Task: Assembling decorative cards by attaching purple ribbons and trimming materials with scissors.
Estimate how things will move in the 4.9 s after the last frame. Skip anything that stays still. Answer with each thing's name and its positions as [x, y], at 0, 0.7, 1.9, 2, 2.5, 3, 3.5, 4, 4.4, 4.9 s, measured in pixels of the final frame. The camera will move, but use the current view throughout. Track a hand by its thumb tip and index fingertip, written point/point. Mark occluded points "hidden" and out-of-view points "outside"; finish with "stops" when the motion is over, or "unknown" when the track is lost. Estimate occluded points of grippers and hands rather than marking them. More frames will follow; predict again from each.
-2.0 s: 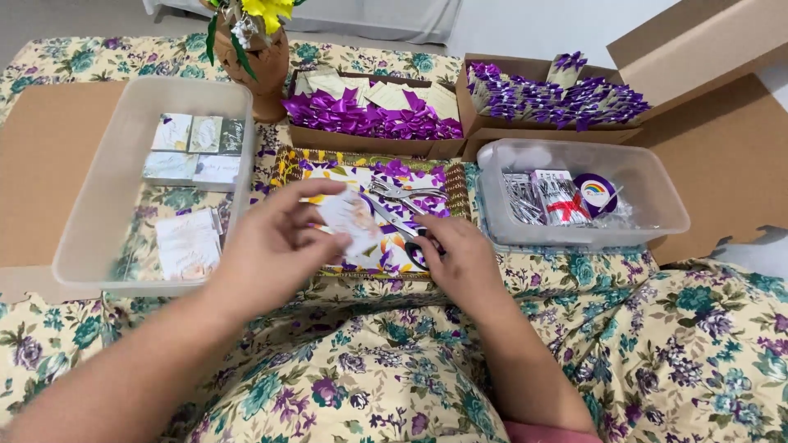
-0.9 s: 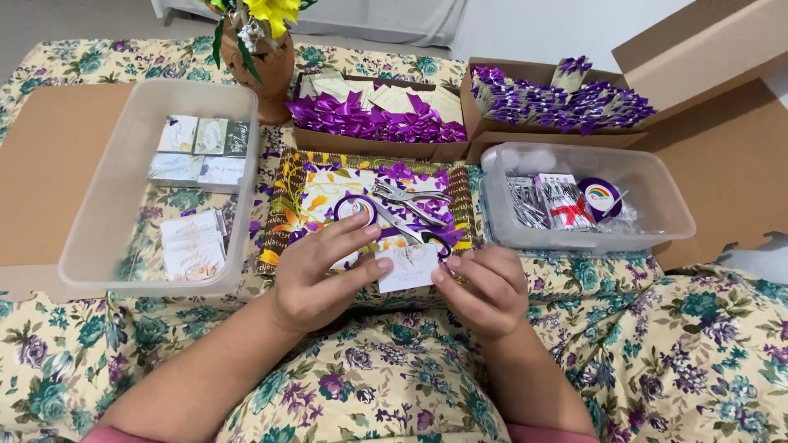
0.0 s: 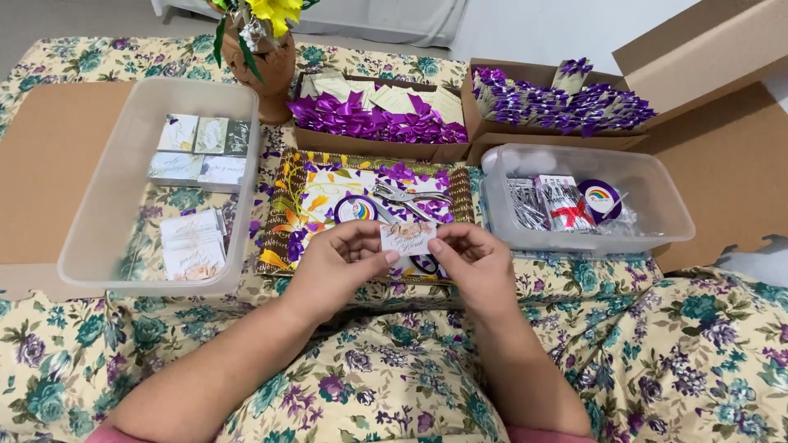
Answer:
small floral printed card: [408, 239] [364, 219] hidden hidden hidden hidden hidden hidden hidden hidden
purple ribbon spool with rainbow label: [355, 212] [355, 212] [361, 213] [366, 214] [364, 226] [360, 229] [368, 246] [365, 250] stops
left hand: [389, 257]/[387, 232] [345, 230]/[355, 190] [350, 230]/[368, 227] [361, 237]/[377, 232] [383, 235]/[379, 232] [391, 233]/[392, 236] [396, 240]/[392, 241] [391, 244]/[384, 220] [392, 246]/[394, 220] [395, 244]/[396, 234]
right hand: [428, 242]/[434, 232] [526, 187]/[526, 177] [522, 180]/[508, 167] [524, 191]/[514, 172] [419, 222]/[409, 206] [409, 211]/[400, 206] [426, 205]/[422, 198] [414, 220]/[418, 203] [415, 230]/[411, 210] [431, 219]/[424, 199]

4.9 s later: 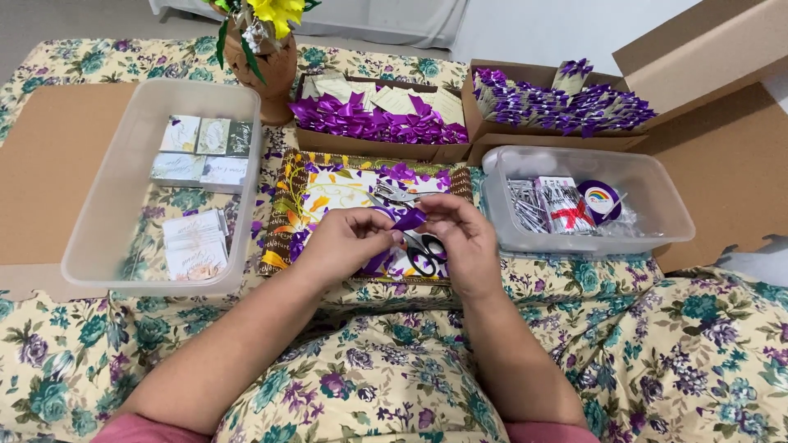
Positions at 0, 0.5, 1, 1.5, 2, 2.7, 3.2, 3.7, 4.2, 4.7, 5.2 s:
black-handled scissors: [415, 245] [415, 245] [415, 245] [414, 245] [429, 239] [431, 265] [424, 266] [426, 267] [426, 263] [421, 240] [407, 230]
purple ribbon spool with rainbow label: [372, 252] [375, 253] [375, 252] [371, 242] [371, 238] [368, 244] [364, 247] [364, 246] [369, 244] [382, 232] hidden
short piece of purple ribbon: [408, 220] [408, 231] [409, 231] [385, 212] [381, 210] [391, 225] [396, 232] [396, 233] [397, 228] [390, 197] [401, 231]
left hand: [396, 244]/[397, 234] [401, 245]/[403, 205] [394, 253]/[406, 238] [380, 235]/[387, 210] [381, 237]/[386, 204] [379, 256]/[396, 221] [378, 263]/[403, 233] [381, 264]/[402, 234] [383, 260]/[406, 227] [380, 233]/[397, 192] [404, 241]/[397, 211]
right hand: [432, 219]/[425, 199] [427, 217]/[427, 211] [423, 218]/[425, 212] [425, 262]/[419, 234] [448, 267]/[443, 237] [444, 305]/[426, 259] [436, 305]/[420, 261] [438, 306]/[426, 264] [435, 301]/[423, 261] [433, 260]/[431, 256] [409, 258]/[421, 229]

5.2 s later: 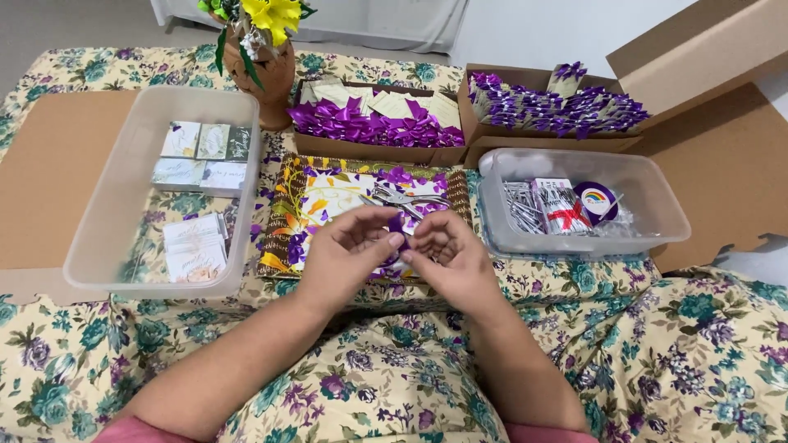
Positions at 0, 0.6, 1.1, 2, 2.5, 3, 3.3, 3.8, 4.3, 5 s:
black-handled scissors: [404, 229] [404, 229] [404, 229] [404, 229] [404, 229] [404, 229] [407, 238] [428, 230] [418, 254] [418, 255]
short piece of purple ribbon: [398, 233] [388, 251] [391, 244] [401, 255] [407, 251] [391, 251] [366, 232] [361, 235] [364, 244] [364, 246]
left hand: [401, 242]/[393, 212] [400, 269]/[396, 213] [394, 248]/[395, 213] [393, 258]/[402, 249] [395, 250]/[401, 243] [391, 242]/[393, 238] [381, 229]/[382, 231] [380, 236]/[381, 240] [379, 246]/[389, 247] [380, 250]/[389, 250]
right hand: [406, 259]/[417, 231] [412, 268]/[415, 230] [417, 253]/[422, 228] [415, 253]/[425, 236] [417, 248]/[416, 230] [416, 243]/[413, 242] [423, 253]/[419, 230] [447, 256]/[439, 224] [425, 306]/[422, 254] [432, 304]/[420, 252]

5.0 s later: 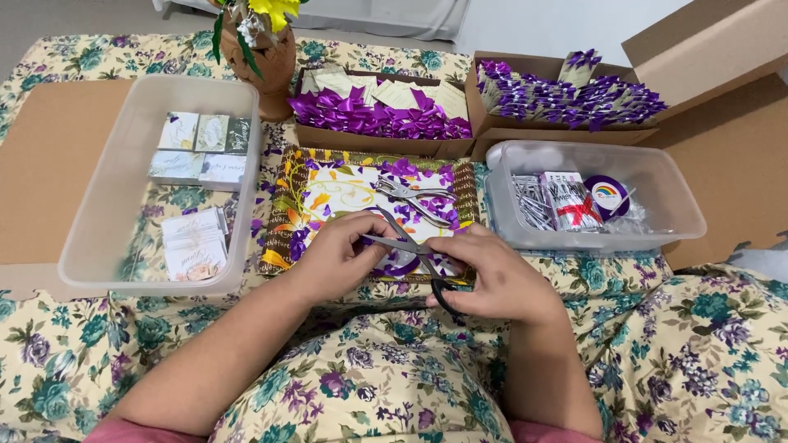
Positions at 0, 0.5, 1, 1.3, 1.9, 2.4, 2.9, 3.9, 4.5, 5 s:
black-handled scissors: [421, 251] [428, 253] [423, 253] [431, 252] [421, 239] [404, 225] stops
short piece of purple ribbon: [366, 241] [368, 236] [368, 238] [366, 239] [378, 233] [385, 237] [396, 243] [406, 261] stops
left hand: [382, 246]/[392, 245] [387, 242]/[388, 245] [385, 242]/[387, 242] [389, 243]/[390, 246] [393, 245]/[394, 223] [388, 249]/[390, 230] [390, 257]/[393, 241] [386, 261]/[391, 258] stops
right hand: [435, 301]/[423, 247] [450, 285]/[426, 243] [443, 294]/[424, 249] [452, 282]/[432, 243] [435, 259]/[430, 245] [398, 253]/[399, 229] [407, 242]/[408, 230] [425, 264]/[418, 260] [430, 265]/[427, 264] [414, 275]/[410, 267]

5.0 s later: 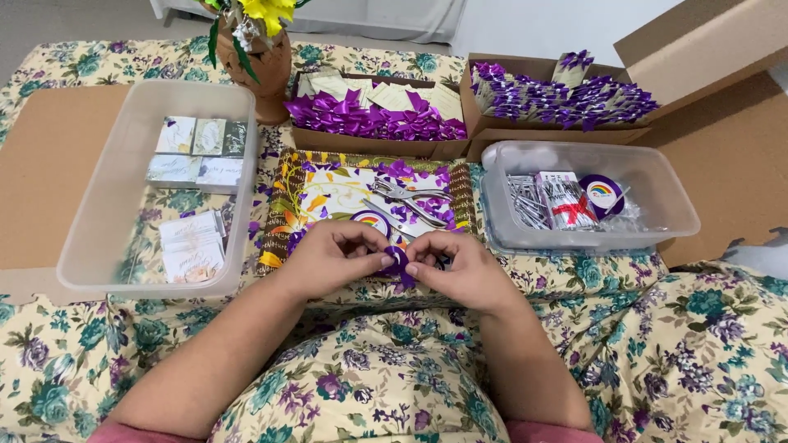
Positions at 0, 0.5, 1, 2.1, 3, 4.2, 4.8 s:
short piece of purple ribbon: [398, 263] [388, 249] [386, 250] [385, 255] stops
silver twist tie: hidden hidden hidden hidden hidden [523, 186] [573, 164]
left hand: [381, 264]/[387, 254] [377, 248]/[377, 238] [376, 253]/[375, 243] [378, 261]/[381, 237] [379, 259]/[379, 246] stops
right hand: [410, 275]/[407, 267] [388, 252]/[393, 242] [395, 255]/[404, 231] [392, 251]/[382, 237] [391, 266]/[391, 247] [539, 201]/[533, 189] [575, 174]/[562, 161]

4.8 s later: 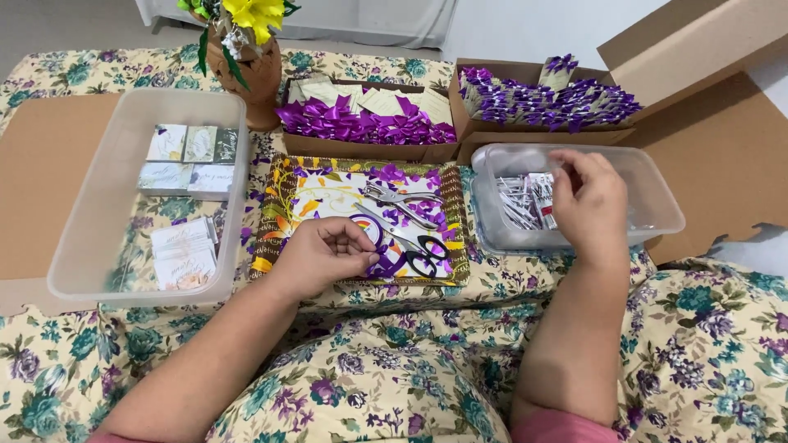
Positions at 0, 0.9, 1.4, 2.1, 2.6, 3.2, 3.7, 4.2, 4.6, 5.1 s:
silver twist tie: [560, 164] [415, 231] [401, 227] [373, 235] [373, 236] [371, 239] [377, 246] stops
left hand: [369, 265]/[371, 252] [367, 262]/[369, 249] [365, 256]/[367, 243] [361, 247]/[360, 236] [363, 251]/[362, 237] [363, 251]/[363, 238] [367, 256]/[367, 242] [364, 258]/[366, 244] [361, 255]/[362, 243] [361, 250]/[359, 238]
right hand: [562, 174]/[550, 161] [434, 239]/[420, 233] [416, 235]/[413, 227] [375, 252]/[378, 231] [380, 259]/[375, 224] [369, 265]/[368, 229] [385, 251]/[382, 239] [386, 249]/[378, 234] [387, 250]/[380, 244] [380, 252]/[378, 240]

